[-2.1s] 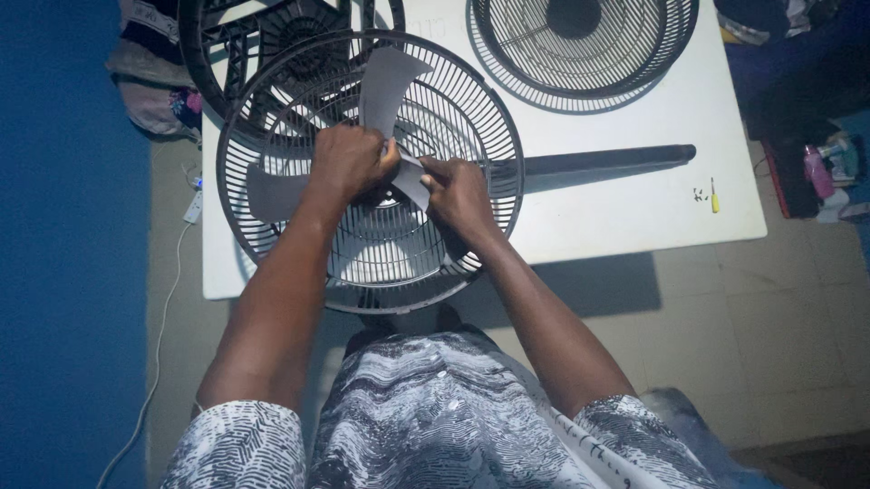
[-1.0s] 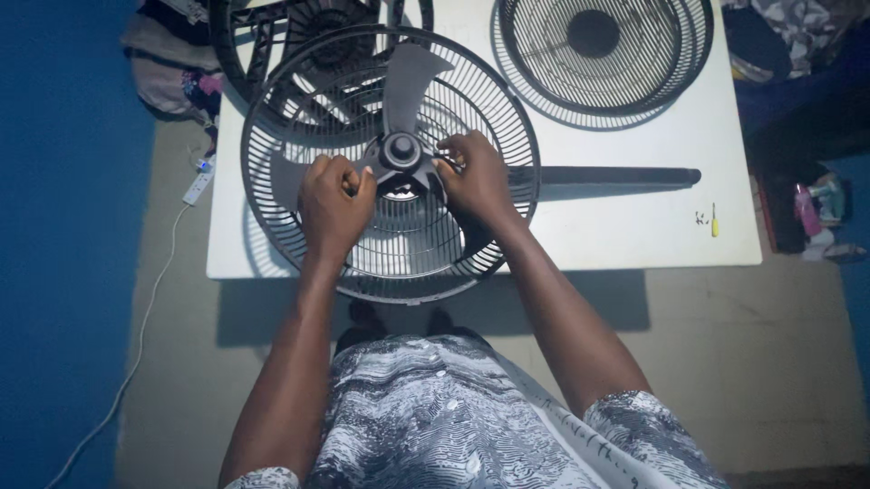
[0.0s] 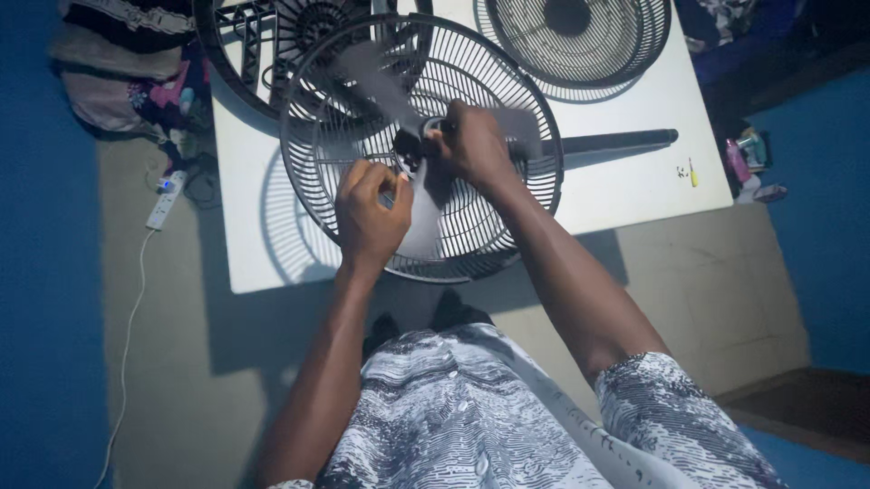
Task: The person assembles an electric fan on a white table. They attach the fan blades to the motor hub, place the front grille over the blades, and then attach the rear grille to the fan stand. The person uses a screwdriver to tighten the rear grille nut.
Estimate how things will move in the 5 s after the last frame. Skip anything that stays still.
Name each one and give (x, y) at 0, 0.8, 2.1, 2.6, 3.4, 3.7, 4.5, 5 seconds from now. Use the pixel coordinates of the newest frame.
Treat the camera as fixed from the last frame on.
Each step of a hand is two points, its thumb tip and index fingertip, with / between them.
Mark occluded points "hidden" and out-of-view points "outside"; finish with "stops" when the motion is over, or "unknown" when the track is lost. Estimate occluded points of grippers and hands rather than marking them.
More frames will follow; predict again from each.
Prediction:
left hand: (402, 179)/(391, 189) (383, 155)/(371, 164) (384, 161)/(377, 150) (388, 164)/(379, 151) (389, 167)/(381, 148) (387, 166)/(378, 148) (387, 173)/(378, 152) (405, 169)/(355, 112)
right hand: (432, 133)/(449, 125) (484, 117)/(499, 120) (423, 124)/(458, 137) (442, 117)/(468, 123) (428, 134)/(441, 118) (429, 137)/(442, 121) (428, 137)/(449, 121) (460, 139)/(478, 121)

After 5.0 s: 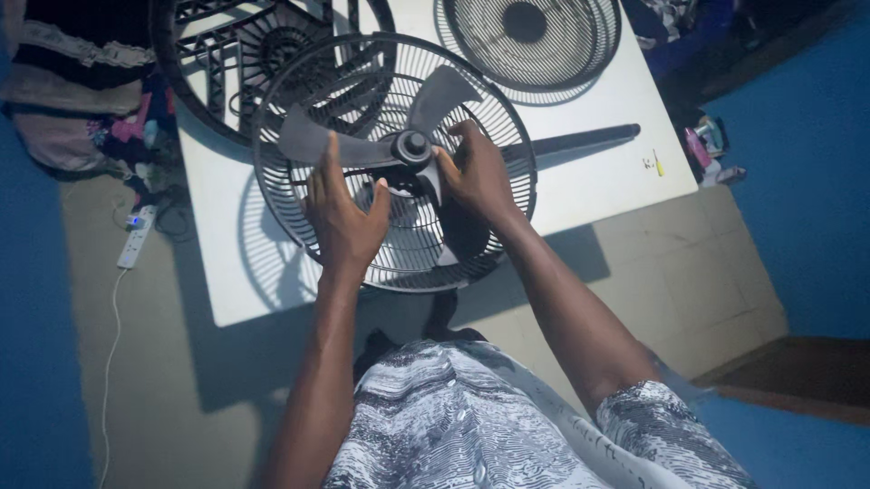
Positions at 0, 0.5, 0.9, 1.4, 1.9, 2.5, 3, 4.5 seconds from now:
left hand: (384, 185)/(329, 133) (451, 191)/(434, 157) (543, 199)/(527, 167) (557, 210)/(540, 181) (527, 174)/(506, 147) (520, 163)/(496, 138) (548, 175)/(524, 152) (423, 147)/(399, 118)
right hand: (436, 151)/(451, 131) (510, 152)/(525, 139) (597, 172)/(603, 158) (605, 170)/(610, 157) (571, 146)/(577, 135) (559, 124)/(564, 116) (575, 124)/(574, 116) unknown

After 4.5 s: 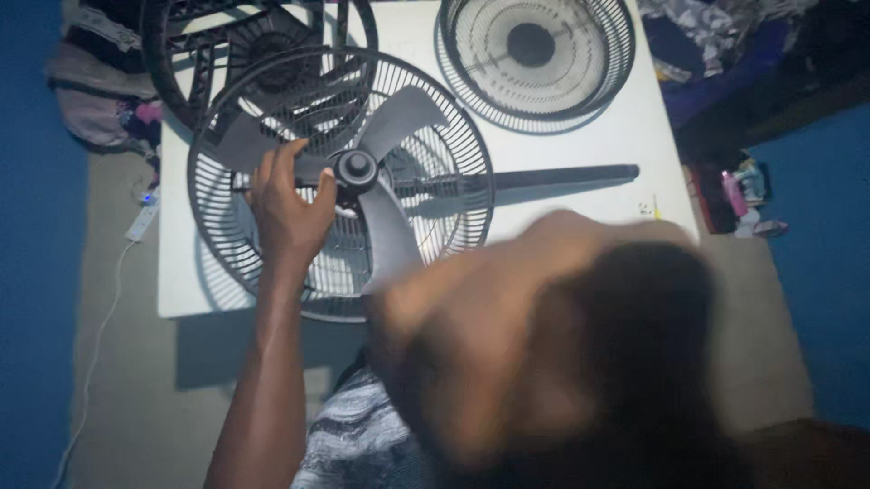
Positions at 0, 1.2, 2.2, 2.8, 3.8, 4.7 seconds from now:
left hand: (328, 171)/(303, 138) (232, 181)/(177, 158) (204, 179)/(193, 165) (213, 178)/(184, 164) (252, 107)/(210, 59) (358, 31)/outside

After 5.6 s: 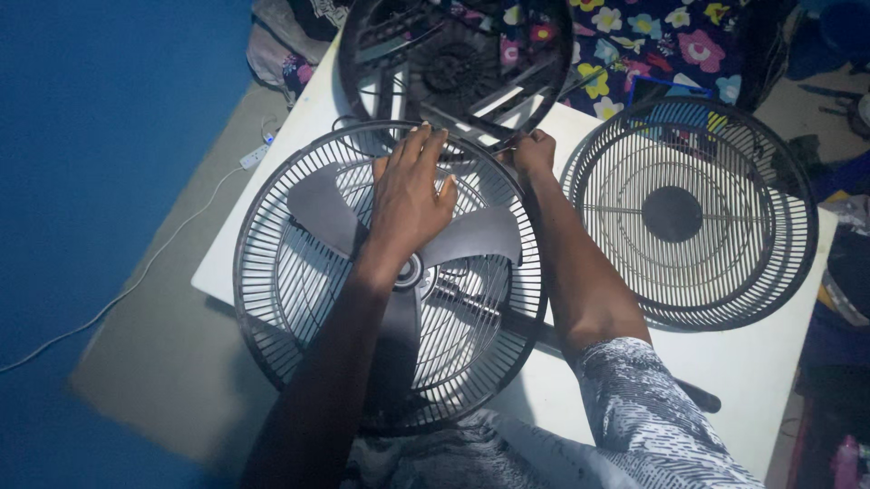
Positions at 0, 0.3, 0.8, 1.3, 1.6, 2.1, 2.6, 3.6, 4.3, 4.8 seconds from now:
round black ribbed fan base: (455, 61) (503, 37) (628, 68) (721, 182) (703, 211) (684, 214) stops
left hand: (450, 182)/(438, 130) (465, 187)/(456, 134) (572, 224)/(583, 168) (639, 280)/(665, 228) (637, 290)/(664, 241) (618, 284)/(641, 234) (614, 286)/(635, 238) (481, 324)/(491, 266) (322, 351)/(309, 297) (379, 330)/(359, 286)
right hand: (519, 130)/(513, 134) (555, 125)/(548, 127) (665, 187)/(657, 184) (713, 295)/(706, 294) (693, 313)/(686, 316) (674, 314)/(671, 309) (682, 312)/(667, 315) (648, 344)/(648, 347) (500, 341)/(503, 338) (569, 331)/(573, 319)

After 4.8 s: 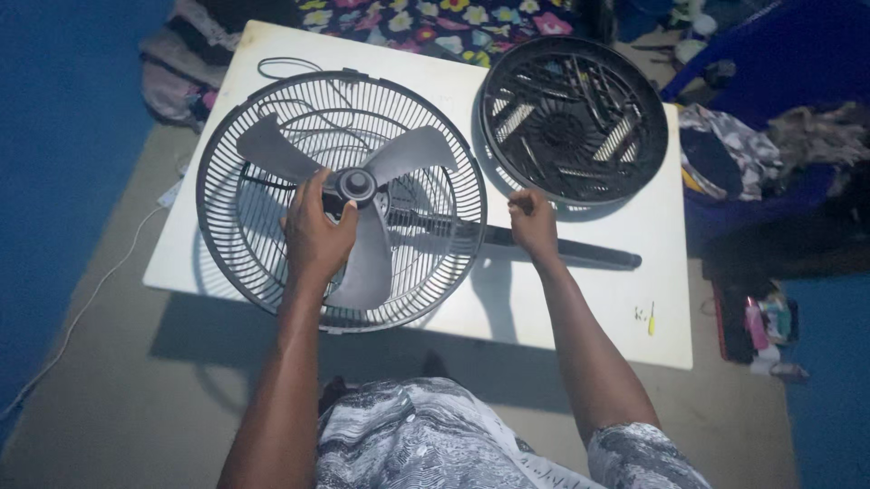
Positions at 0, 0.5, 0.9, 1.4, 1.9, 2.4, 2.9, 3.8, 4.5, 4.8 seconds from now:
black fan body with rear grille and pole: (353, 204) (357, 207) (358, 207) (354, 203) (354, 203) (354, 203) (355, 197) (342, 203) (292, 166) (277, 147)
grey three-blade fan propeller: (356, 185) (355, 185) (357, 185) (357, 185) (357, 185) (357, 185) (346, 185) (335, 185) (285, 152) (272, 135)
left hand: (353, 208)/(326, 171) (368, 211)/(332, 181) (369, 213)/(335, 181) (345, 230)/(316, 192) (411, 252)/(396, 211) (548, 265)/(537, 237) (512, 226)/(510, 252) (478, 218)/(456, 226) (440, 194)/(428, 202) (425, 183)/(402, 199)
right hand: (510, 207)/(510, 197) (461, 239)/(465, 211) (489, 219)/(491, 199) (487, 208)/(491, 197) (503, 240)/(508, 223) (538, 234)/(541, 208) (531, 251)/(531, 220) (527, 244)/(527, 236) (489, 223)/(491, 213) (471, 207)/(473, 203)

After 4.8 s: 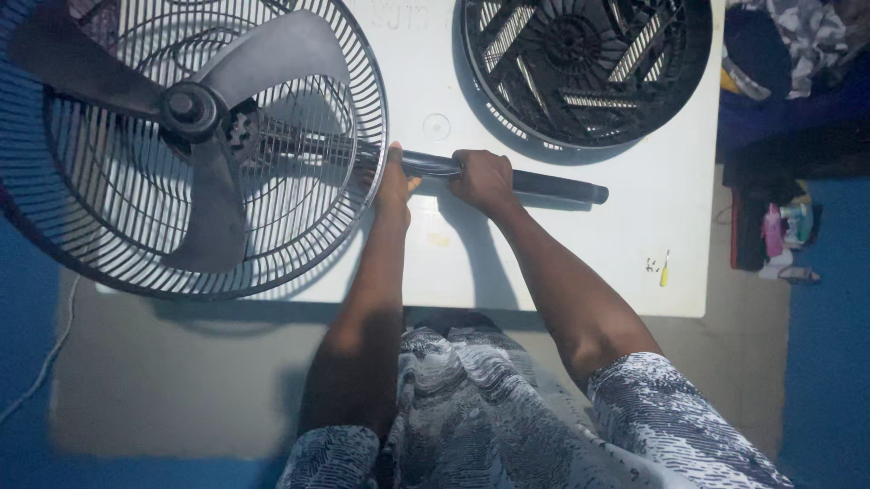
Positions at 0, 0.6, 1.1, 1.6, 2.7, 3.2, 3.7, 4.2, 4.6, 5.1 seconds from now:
black fan body with rear grille and pole: (198, 128) (215, 93) (215, 96) (215, 98) (226, 94) stops
grey three-blade fan propeller: (189, 110) (208, 76) (205, 82) (205, 84) (213, 74) stops
left hand: (396, 145)/(374, 161) (402, 127)/(392, 135) (402, 120)/(387, 129) (404, 120)/(405, 134) (458, 162)/(403, 147) (492, 199)/(440, 170) (495, 218)/(456, 183) (498, 253)/(470, 217) (527, 222)/(498, 191) (569, 198)/(537, 169)
right hand: (454, 178)/(456, 172) (454, 160)/(455, 151) (454, 153)/(458, 135) (456, 150)/(465, 130) (483, 178)/(498, 136) (519, 202)/(540, 159) (545, 223)/(576, 184) (554, 255)/(582, 224) (587, 222)/(609, 196) (630, 165)/(641, 147)

